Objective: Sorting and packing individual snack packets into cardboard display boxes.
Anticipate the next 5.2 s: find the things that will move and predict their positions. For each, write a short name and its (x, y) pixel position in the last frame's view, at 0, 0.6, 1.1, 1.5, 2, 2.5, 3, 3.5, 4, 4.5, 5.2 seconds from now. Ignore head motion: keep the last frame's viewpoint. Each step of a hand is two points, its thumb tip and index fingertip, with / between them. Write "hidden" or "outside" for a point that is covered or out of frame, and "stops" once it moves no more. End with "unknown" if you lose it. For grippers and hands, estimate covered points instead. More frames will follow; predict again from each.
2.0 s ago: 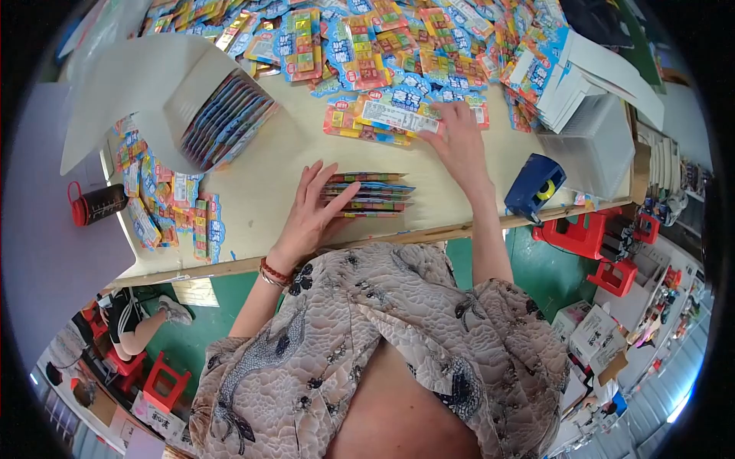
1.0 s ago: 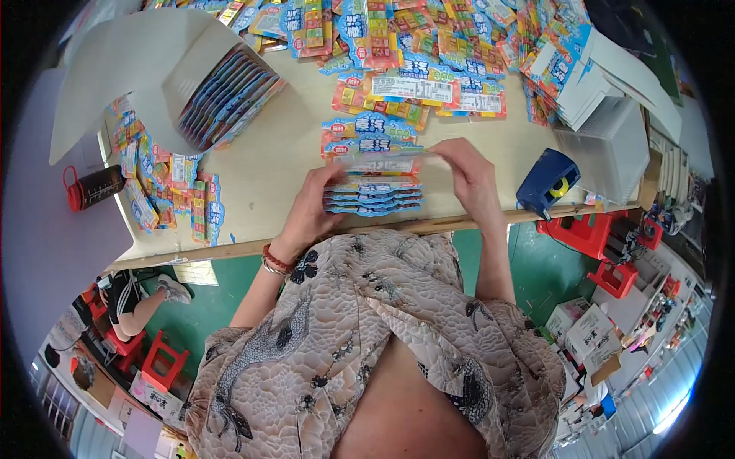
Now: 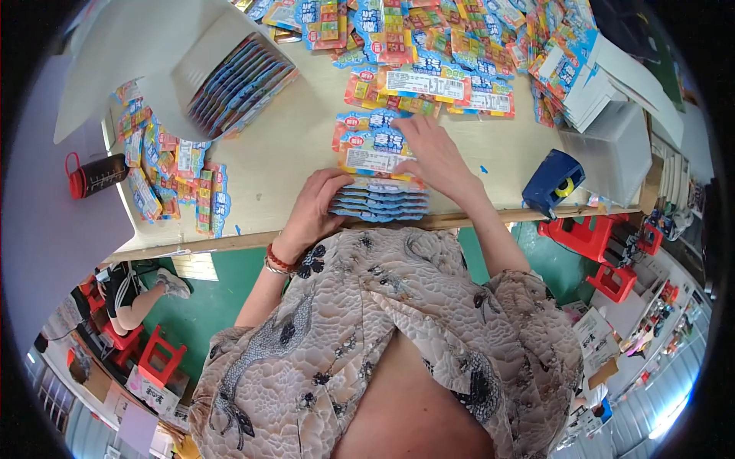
stack of snack packets: (379, 202) (373, 206) (373, 200) (375, 189) (377, 185) (378, 188) (381, 199) (380, 190) (384, 184) (386, 182) (388, 165)
colorful snack packet: (379, 156) (378, 154) (374, 184) hidden hidden hidden hidden hidden hidden hidden hidden
colorful snack packet: (370, 125) (370, 125) (370, 141) (379, 166) hidden hidden hidden hidden hidden hidden hidden
colorful snack packet: (425, 80) (425, 80) (425, 80) (425, 80) (449, 126) (402, 140) (383, 171) hidden hidden hidden hidden
colorful snack packet: (388, 99) (388, 99) (388, 99) (388, 99) (388, 99) (388, 99) (388, 99) (374, 114) (404, 162) hidden hidden
colorful snack packet: (481, 99) (481, 99) (481, 99) (481, 99) (481, 99) (481, 99) (481, 99) (481, 99) (481, 99) (499, 109) hidden
left hand: (342, 212)/(350, 176) (344, 212)/(331, 153) (346, 217)/(337, 166) (360, 212)/(343, 146) (357, 208)/(355, 159) (353, 211)/(357, 165) (356, 210)/(356, 153) (356, 211)/(353, 156) (364, 209)/(344, 131) (366, 203)/(367, 137) (369, 197)/(331, 117)
right hand: (401, 152)/(400, 129) (399, 167)/(402, 165) (372, 129)/(370, 112) (366, 173)/(365, 152) (473, 100)/(467, 90) (397, 114)/(390, 89) (398, 179)/(392, 167) (381, 119)/(385, 77) (421, 134)/(411, 114) (495, 139)/(503, 120) (450, 188)/(442, 133)

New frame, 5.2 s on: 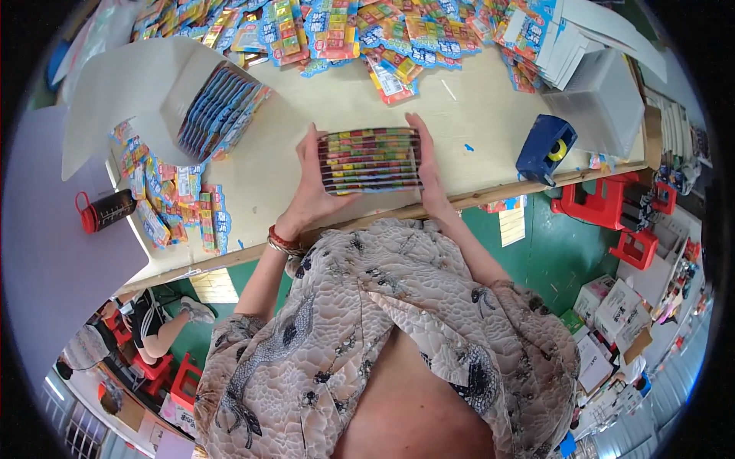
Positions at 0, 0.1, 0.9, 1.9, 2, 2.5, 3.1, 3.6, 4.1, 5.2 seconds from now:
stack of snack packets: (370, 161) (361, 151) (354, 144) (354, 144) (354, 143) (355, 146) (353, 146) (358, 147) (158, 97) (178, 87)
left hand: (361, 196)/(308, 125) (355, 188)/(293, 119) (348, 185)/(289, 119) (352, 182)/(277, 123) (351, 182)/(275, 124) (350, 185)/(286, 119) (349, 182)/(299, 118) (351, 183)/(319, 123) (180, 130)/(124, 111) (188, 104)/(140, 92)
right hand: (430, 171)/(419, 120) (422, 155)/(408, 104) (408, 112)/(401, 95) (398, 132)/(393, 103) (397, 128)/(395, 99) (399, 128)/(400, 98) (402, 165)/(397, 90) (399, 170)/(387, 104) (210, 85)/(151, 51) (212, 77)/(177, 88)

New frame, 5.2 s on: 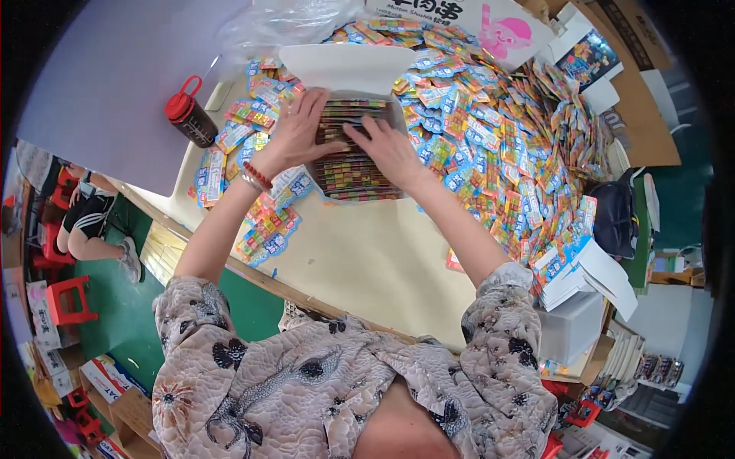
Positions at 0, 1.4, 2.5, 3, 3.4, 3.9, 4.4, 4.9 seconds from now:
stack of snack packets: (351, 124) (351, 124) (390, 211) (392, 215) (393, 223) (385, 226) (385, 227) (395, 210)
cardboard display box: (354, 138) (354, 140) (384, 227) (385, 229) (385, 236) (379, 238) (378, 239) (382, 230)
left hand: (342, 142)/(328, 90) (318, 133)/(305, 108) (327, 225)/(332, 195) (334, 232)/(344, 200) (345, 242)/(354, 213) (341, 224)/(329, 193) (348, 214)/(341, 195) (334, 218)/(330, 205)
right hand: (371, 144)/(348, 123) (396, 122)/(402, 104) (422, 191)/(414, 184) (393, 176)/(384, 167) (366, 199)/(361, 190) (368, 193)/(352, 186) (363, 194)/(342, 187) (359, 187)/(360, 178)

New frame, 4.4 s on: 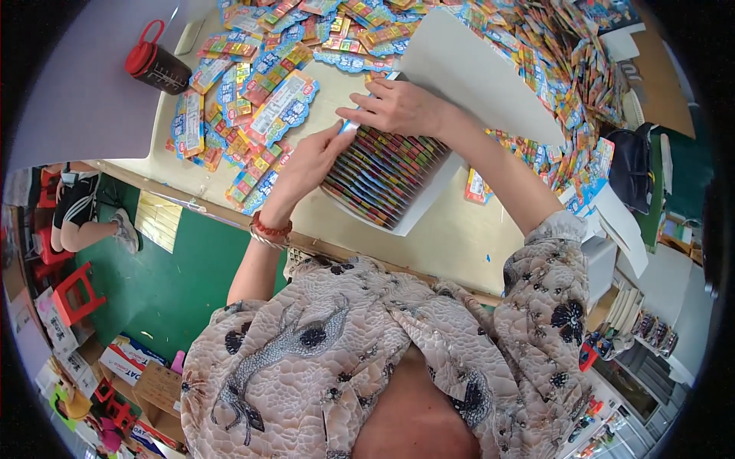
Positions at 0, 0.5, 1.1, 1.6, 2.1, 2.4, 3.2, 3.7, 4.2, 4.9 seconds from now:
stack of snack packets: (396, 154) (405, 133) (400, 139) (398, 124) (395, 124) (403, 124) hidden hidden hidden hidden
cardboard display box: (388, 168) (391, 156) (387, 153) (384, 147) (381, 146) (390, 148) (390, 163) (402, 169) (396, 166) (393, 165)
left hand: (352, 140)/(342, 120) (336, 147)/(329, 132) (345, 163)/(337, 123) (390, 216)/(401, 187) (382, 226)/(389, 193) (403, 222)/(414, 186) (349, 127)/(360, 103) (339, 182)/(341, 134) (332, 195)/(345, 149) (324, 204)/(337, 188)
right hand: (368, 117)/(342, 111) (363, 109)/(363, 99) (407, 151)/(409, 146) (414, 182)/(421, 170) (408, 168)/(455, 146) (439, 119)/(445, 111) (441, 188)/(430, 166) (417, 234)/(445, 178) (406, 231)/(415, 201) (412, 236)/(408, 221)

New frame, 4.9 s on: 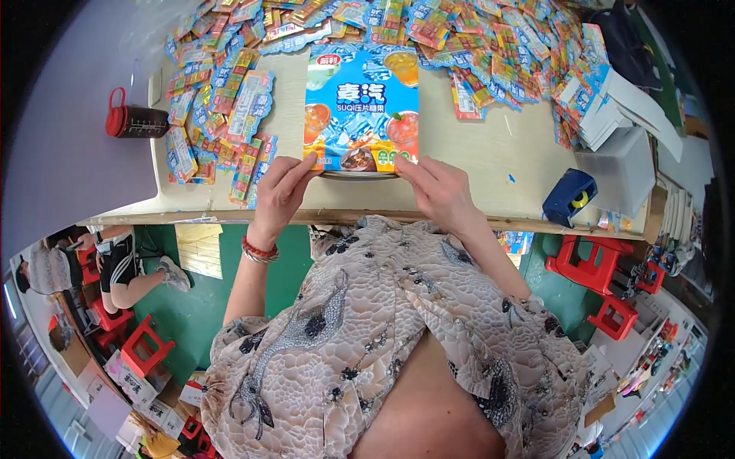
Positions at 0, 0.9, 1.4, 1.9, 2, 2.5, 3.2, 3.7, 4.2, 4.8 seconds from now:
cardboard display box: (362, 112) (359, 107) (389, 104) (390, 105) (391, 105) (388, 103) (393, 99) (390, 104) (392, 105) (508, 156)
piece of clear tape: hidden hidden hidden (559, 221) (550, 222) (508, 200) (407, 169) (400, 165) hidden hidden
left hand: (314, 174)/(315, 153) (345, 180)/(364, 163) (393, 165)/(404, 150) (393, 165)/(403, 148) (393, 164)/(404, 148) (396, 166)/(408, 151) (395, 168)/(410, 147) (405, 167)/(409, 149) (390, 169)/(398, 135) (429, 198)/(447, 139)
right hand: (413, 176)/(398, 160) (397, 184)/(387, 171) (580, 218)/(576, 219) (561, 226)/(555, 226) (554, 223)/(547, 226) (512, 197)/(507, 198) (410, 174)/(405, 182) (403, 176)/(395, 178) (464, 112)/(443, 117) (534, 220)/(544, 174)

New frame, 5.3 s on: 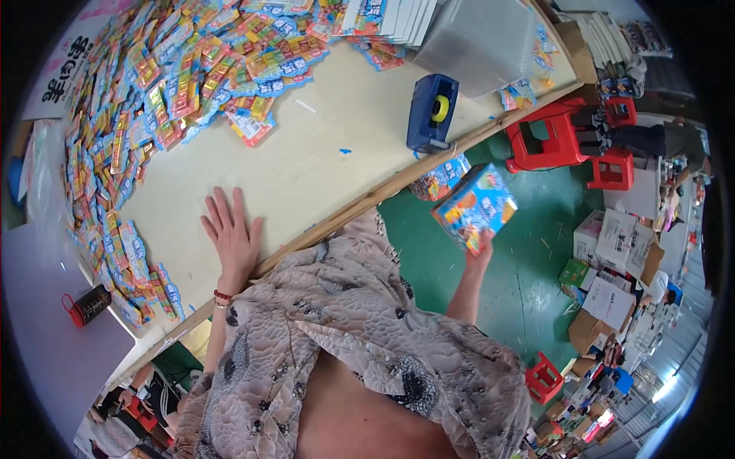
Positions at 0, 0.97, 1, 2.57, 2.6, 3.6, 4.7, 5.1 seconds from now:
cardboard display box: (373, 16) (373, 16) (373, 16) (168, 70) (175, 85) (190, 185) (189, 193) (197, 189)
left hand: (255, 219)/(232, 191) (248, 231)/(227, 201) (249, 230)/(227, 201) (189, 120)/(170, 114) (190, 117)/(172, 110) (156, 207)/(139, 189) (219, 209)/(197, 194) (228, 227)/(202, 195)
right hand: (486, 230)/(485, 220) (546, 143)/(547, 141) (559, 128)/(560, 123) (201, 73)/(196, 62) (190, 106)/(180, 95) (221, 104)/(222, 97) (201, 191)/(191, 185) (216, 189)/(212, 189)

